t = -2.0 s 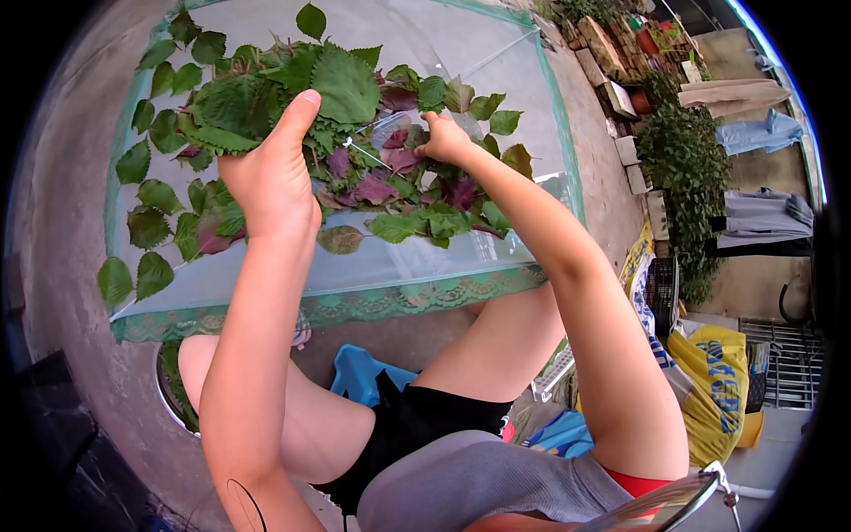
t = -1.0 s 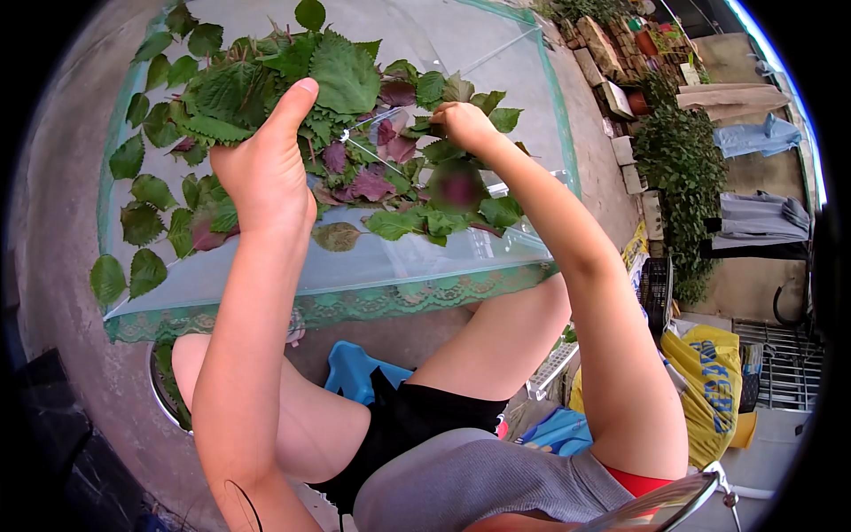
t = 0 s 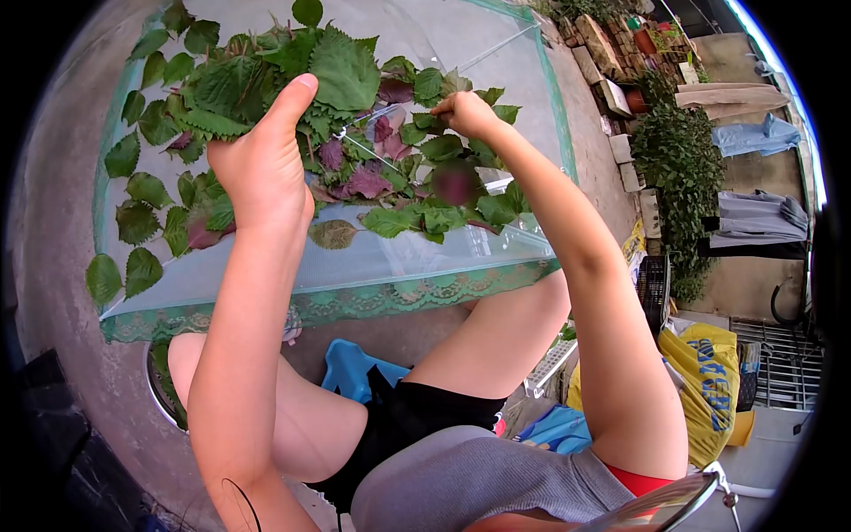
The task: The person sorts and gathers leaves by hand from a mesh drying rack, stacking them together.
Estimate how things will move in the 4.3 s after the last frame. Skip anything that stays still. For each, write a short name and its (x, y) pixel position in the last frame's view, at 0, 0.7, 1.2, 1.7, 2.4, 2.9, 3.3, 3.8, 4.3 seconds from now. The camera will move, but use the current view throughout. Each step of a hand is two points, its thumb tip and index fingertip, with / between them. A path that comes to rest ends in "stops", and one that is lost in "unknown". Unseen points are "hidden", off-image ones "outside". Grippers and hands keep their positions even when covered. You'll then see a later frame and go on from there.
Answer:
stack of green leaves: (278, 85) (278, 86) (279, 87) (282, 88) (293, 90) (301, 91) (328, 108) (323, 120) (353, 136)
serrated green leaf: (441, 148) (441, 148) (441, 148) (441, 148) (442, 148) (440, 134) (469, 104) (421, 134) (441, 187)
left hand: (311, 75)/(273, 62) (310, 76)/(273, 63) (313, 75)/(275, 63) (317, 78)/(280, 66) (327, 82)/(289, 68) (334, 88)/(292, 69) (363, 114)/(319, 85) (378, 139)/(340, 101) (392, 169)/(363, 130)
right hand: (445, 116)/(432, 111) (464, 92)/(457, 88) (464, 115)/(454, 109) (448, 155)/(458, 135) (455, 141)/(461, 134) (458, 134)/(461, 130) (493, 111)/(502, 111) (458, 154)/(469, 106) (466, 179)/(490, 136)

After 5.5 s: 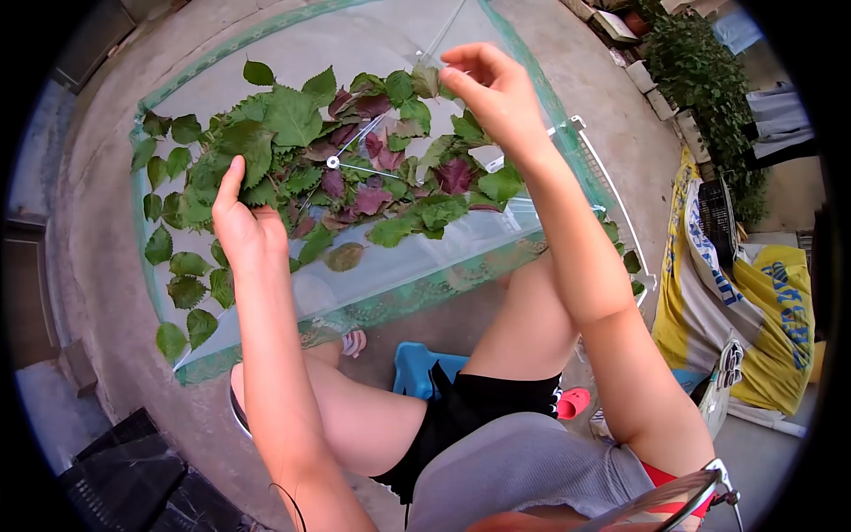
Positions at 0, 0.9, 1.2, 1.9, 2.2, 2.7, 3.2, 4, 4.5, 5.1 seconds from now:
stack of green leaves: (255, 146) (248, 157) (257, 153) (267, 153) (269, 163) (297, 175) (279, 162) (275, 164) (284, 172) (311, 173)
serrated green leaf: (247, 146) (254, 147) (262, 149) (271, 150) (287, 155) hidden hidden hidden hidden hidden
broad green leaf: (415, 117) (413, 117) (414, 113) (435, 116) (411, 128) (367, 167) (323, 150) (317, 150) (326, 159) (362, 186)
purple and green leaf: hidden hidden hidden hidden hidden hidden (424, 161) (423, 155) (396, 138) (368, 151)
left hand: (237, 158)/(241, 149) (232, 159)/(234, 151) (241, 159)/(245, 150) (250, 160)/(252, 152) (265, 163)/(259, 155) (320, 170)/(298, 151) (292, 162)/(268, 147) (285, 162)/(261, 148) (298, 168)/(269, 155) (337, 173)/(305, 156)
right hand: (446, 77)/(447, 64) (424, 122)/(428, 120) (427, 102)/(418, 103) (447, 106)/(438, 101) (423, 114)/(408, 105) (373, 155)/(372, 136) (417, 111)/(422, 102) (432, 148)/(427, 144) (435, 119)/(424, 119) (400, 146)/(396, 126)

